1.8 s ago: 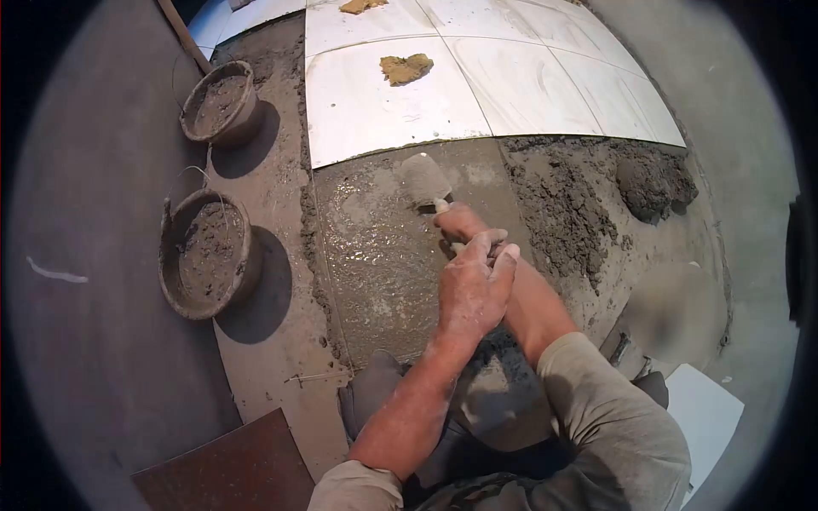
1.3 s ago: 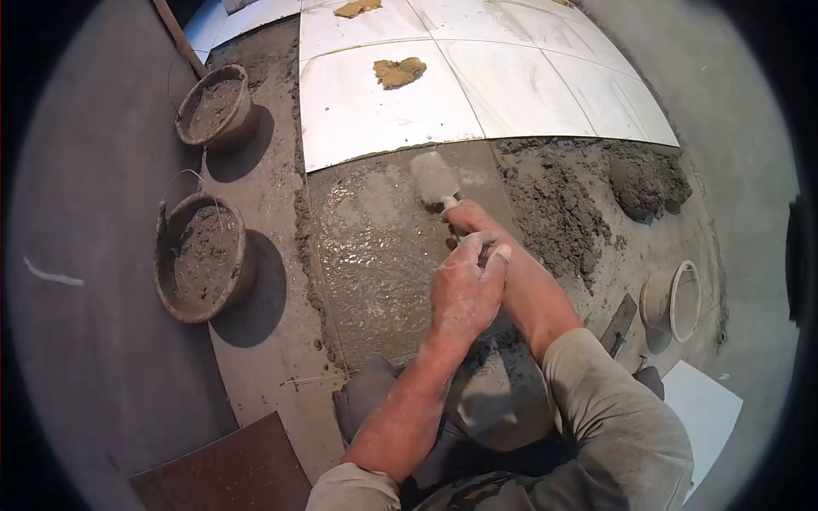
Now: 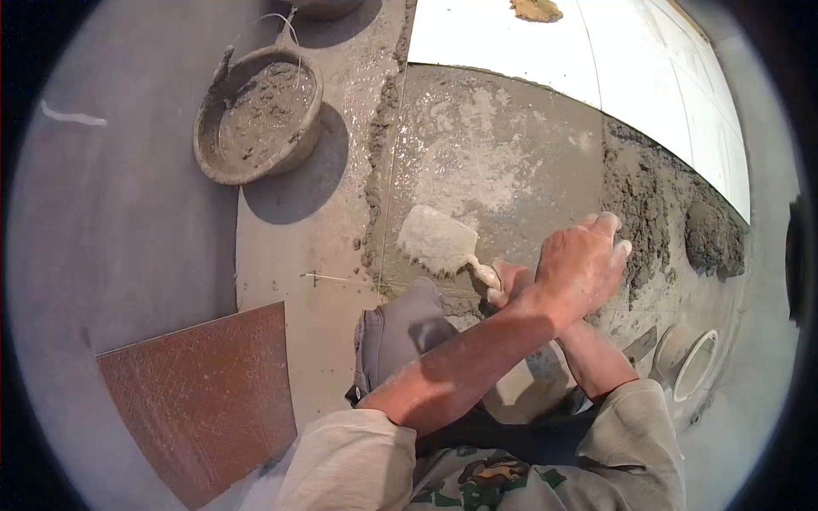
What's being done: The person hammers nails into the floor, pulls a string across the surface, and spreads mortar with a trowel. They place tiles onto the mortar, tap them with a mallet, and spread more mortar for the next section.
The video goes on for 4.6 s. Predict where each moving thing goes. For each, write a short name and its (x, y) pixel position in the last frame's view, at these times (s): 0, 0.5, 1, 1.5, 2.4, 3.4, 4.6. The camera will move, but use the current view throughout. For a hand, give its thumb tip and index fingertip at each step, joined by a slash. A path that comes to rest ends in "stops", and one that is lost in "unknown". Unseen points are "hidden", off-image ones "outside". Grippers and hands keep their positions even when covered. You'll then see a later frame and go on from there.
metal trowel with wooden handle: (450, 247) (514, 240) (558, 250) (597, 223) (718, 380) (684, 374) (690, 375)
left hand: (623, 246)/(609, 228) (622, 258)/(610, 239) (650, 283)/(635, 273) (654, 262)/(645, 247) (656, 226)/(639, 215) (655, 310)/(649, 294) (658, 314)/(651, 298)
right hand: (487, 291)/(495, 276) (521, 303)/(528, 285) (547, 311)/(562, 293) (593, 285)/(607, 276) (699, 407)/(697, 409) (681, 393)/(681, 390) (683, 394)/(680, 397)

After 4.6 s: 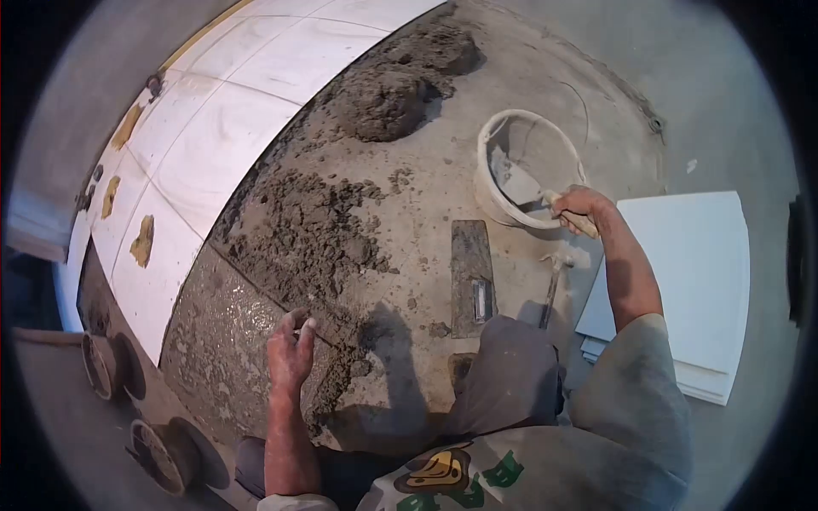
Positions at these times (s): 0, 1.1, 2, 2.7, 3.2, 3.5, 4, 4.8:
metal trowel with wooden handle: (530, 190) (468, 225) (302, 394) (218, 336) (213, 332) (191, 353) (212, 345) (534, 167)
left hand: (312, 322)/(303, 315) (213, 346)/(213, 336) (163, 390)/(168, 377) (166, 409)/(170, 399) (171, 405)/(177, 396) (157, 407)/(161, 397) (173, 385)/(175, 376) (318, 332)/(306, 322)
right hand: (556, 212)/(559, 217) (501, 270)/(500, 260) (328, 429)/(330, 422) (238, 360)/(245, 356) (230, 349)/(239, 343) (208, 365)/(218, 357) (244, 365)/(256, 354) (552, 180)/(552, 177)

